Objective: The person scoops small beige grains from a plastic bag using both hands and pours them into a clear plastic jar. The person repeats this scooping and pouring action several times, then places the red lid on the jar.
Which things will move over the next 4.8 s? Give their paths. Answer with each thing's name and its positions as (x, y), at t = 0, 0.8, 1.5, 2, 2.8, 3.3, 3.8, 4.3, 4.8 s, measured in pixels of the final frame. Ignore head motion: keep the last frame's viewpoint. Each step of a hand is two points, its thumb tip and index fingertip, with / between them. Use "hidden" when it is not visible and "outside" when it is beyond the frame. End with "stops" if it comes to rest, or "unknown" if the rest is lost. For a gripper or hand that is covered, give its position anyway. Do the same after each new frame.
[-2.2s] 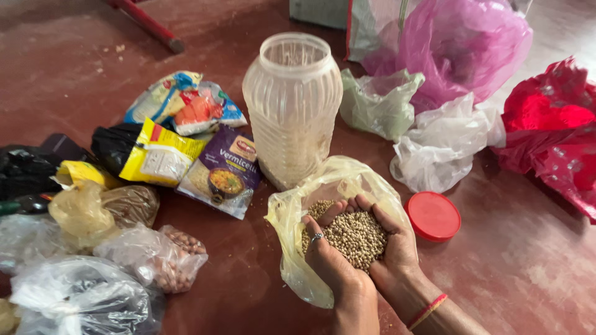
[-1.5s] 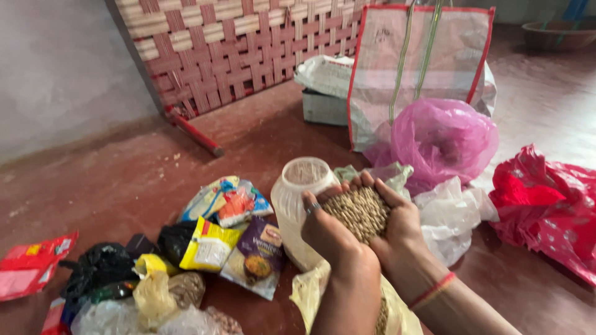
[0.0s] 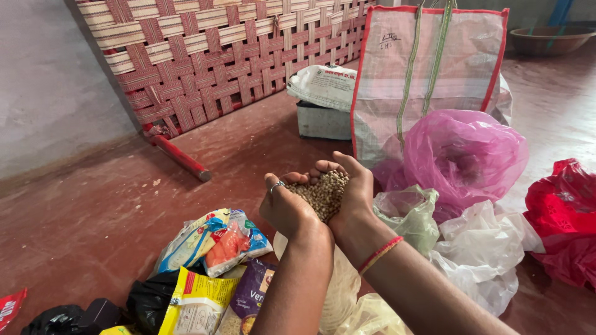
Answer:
pale yellow plastic bag: (371, 318) (371, 318) (371, 318) (371, 318) outside outside outside outside outside
small beige grains: (321, 194) (342, 239) outside outside outside outside outside outside outside
left hand: (266, 176)/(295, 182) (278, 204)/(310, 209) outside outside outside outside outside outside outside
right hand: (337, 153)/(324, 167) (364, 182)/(358, 189) outside outside outside outside outside outside outside

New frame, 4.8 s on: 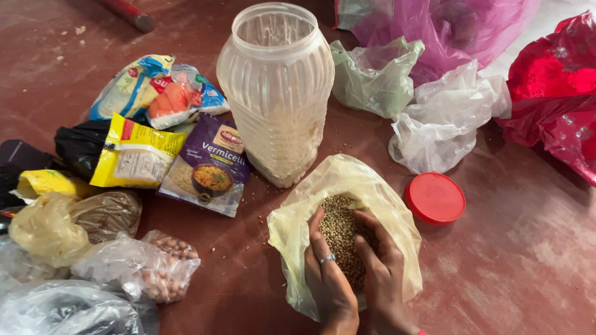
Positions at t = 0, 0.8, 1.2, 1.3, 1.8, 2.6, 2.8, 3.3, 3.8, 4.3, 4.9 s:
small beige grains: (343, 237) (347, 242) (376, 269) (385, 258) outside outside outside outside outside outside (312, 141)
left hand: (311, 233)/(324, 211) (304, 218)/(336, 209) (305, 205)/(348, 193) (304, 191)/(352, 176) outside outside outside outside outside outside (284, 119)/(322, 129)
right hand: (359, 239)/(356, 216) (376, 206)/(366, 208) (391, 189)/(379, 197) (396, 172)/(384, 180) outside outside outside outside outside outside (378, 108)/(369, 120)

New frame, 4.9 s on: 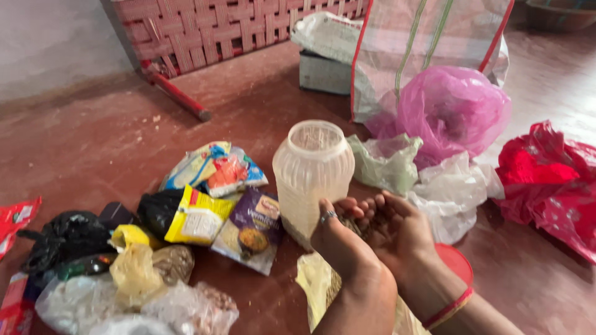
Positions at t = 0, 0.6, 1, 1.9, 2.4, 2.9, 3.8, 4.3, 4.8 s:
pale yellow plastic bag: (326, 293) (326, 293) (362, 294) (367, 303) (361, 304) (358, 300) (354, 306) (352, 302) (351, 299)
small beige grains: (356, 225) (369, 319) stops
left hand: (323, 202)/(351, 210) (342, 279)/(356, 279) (354, 274)/(355, 263) (326, 276)/(325, 258) (345, 265)/(342, 251) (357, 278)/(349, 256) (342, 272)/(334, 265) (337, 259)/(343, 248) (335, 263)/(342, 243)
right hand: (390, 195)/(383, 203) (380, 265)/(367, 270) (378, 261)/(371, 250) (374, 265)/(369, 246) (377, 271)/(398, 245) (387, 257)/(383, 248) (373, 263)/(369, 257) (368, 280)/(365, 265) (361, 292)/(355, 258)

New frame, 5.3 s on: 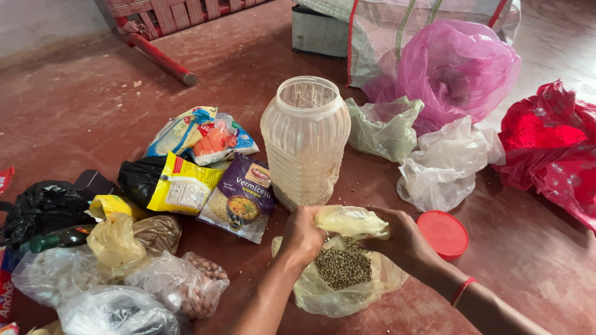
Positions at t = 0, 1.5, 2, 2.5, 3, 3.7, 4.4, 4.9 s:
pale yellow plastic bag: (343, 262) (339, 264) (344, 259) (346, 264) (343, 266) (346, 244) (364, 245) (370, 255)
left hand: (335, 232)/(342, 216) (326, 231)/(332, 228) (327, 238)/(329, 220) (344, 245)/(344, 222) (336, 240)/(352, 210) (342, 293)/(316, 233) (347, 307)/(351, 302) (366, 298)/(359, 301)
right hand: (360, 245)/(359, 211) (361, 247)/(361, 237) (360, 237)/(355, 224) (358, 258)/(352, 230) (378, 256)/(369, 231) (356, 283)/(343, 220) (367, 270)/(371, 262) (369, 287)/(374, 281)

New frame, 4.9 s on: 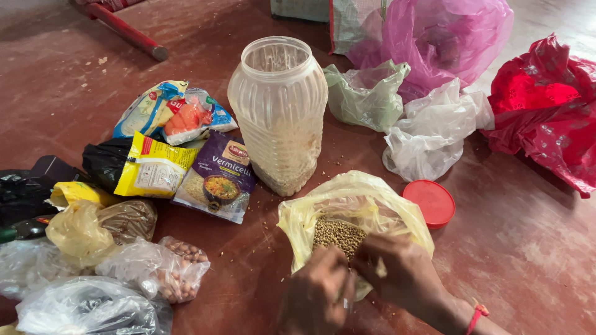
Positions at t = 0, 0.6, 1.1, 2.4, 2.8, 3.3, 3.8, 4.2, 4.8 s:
pale yellow plastic bag: (352, 231) (339, 155) stops
small beige grains: (337, 237) (337, 237) (337, 210) (371, 141) outside outside outside outside (324, 86)
left hand: (350, 276)/(343, 278) (327, 245)/(327, 216) (310, 205)/(323, 186) (310, 159)/(357, 139) (251, 19)/outside (229, 28)/(260, 1) (226, 31)/(258, 7) (229, 35)/(266, 4) (295, 153)/(336, 139)
right hand: (354, 264)/(360, 257) (361, 249)/(357, 232) (349, 206)/(338, 198) (389, 145)/(375, 141) outside outside outside/(284, 6) outside/(301, 2) (372, 136)/(363, 139)

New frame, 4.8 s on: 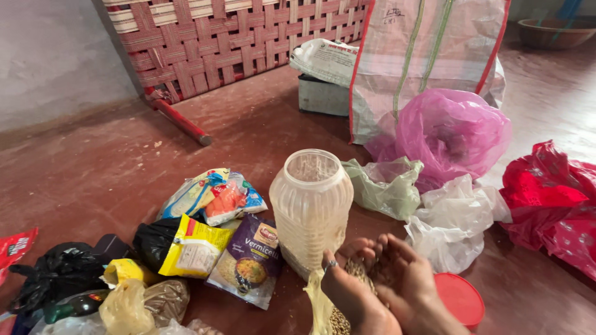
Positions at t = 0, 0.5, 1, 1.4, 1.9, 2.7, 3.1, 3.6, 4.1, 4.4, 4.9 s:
pale yellow plastic bag: (326, 307) (326, 307) (326, 307) (326, 307) (326, 307) (367, 328) (371, 334) outside (375, 333) (381, 325) outside
small beige grains: (365, 271) (373, 319) outside outside outside outside outside outside outside outside outside
left hand: (321, 255)/(360, 244) (322, 294)/(359, 287) (345, 277)/(363, 275) (348, 328)/(348, 307) (336, 333)/(329, 307) outside/(314, 324) outside/(318, 330) outside outside/(349, 311) outside/(340, 309) (324, 325)/(319, 296)
right hand: (394, 239)/(385, 242) (390, 282)/(378, 289) (372, 298)/(364, 288) (388, 328)/(382, 318) outside/(366, 322) (348, 324)/(338, 311) (356, 324)/(339, 316) outside/(343, 326) (387, 324)/(367, 316) (390, 319)/(371, 307) (391, 317)/(377, 306)

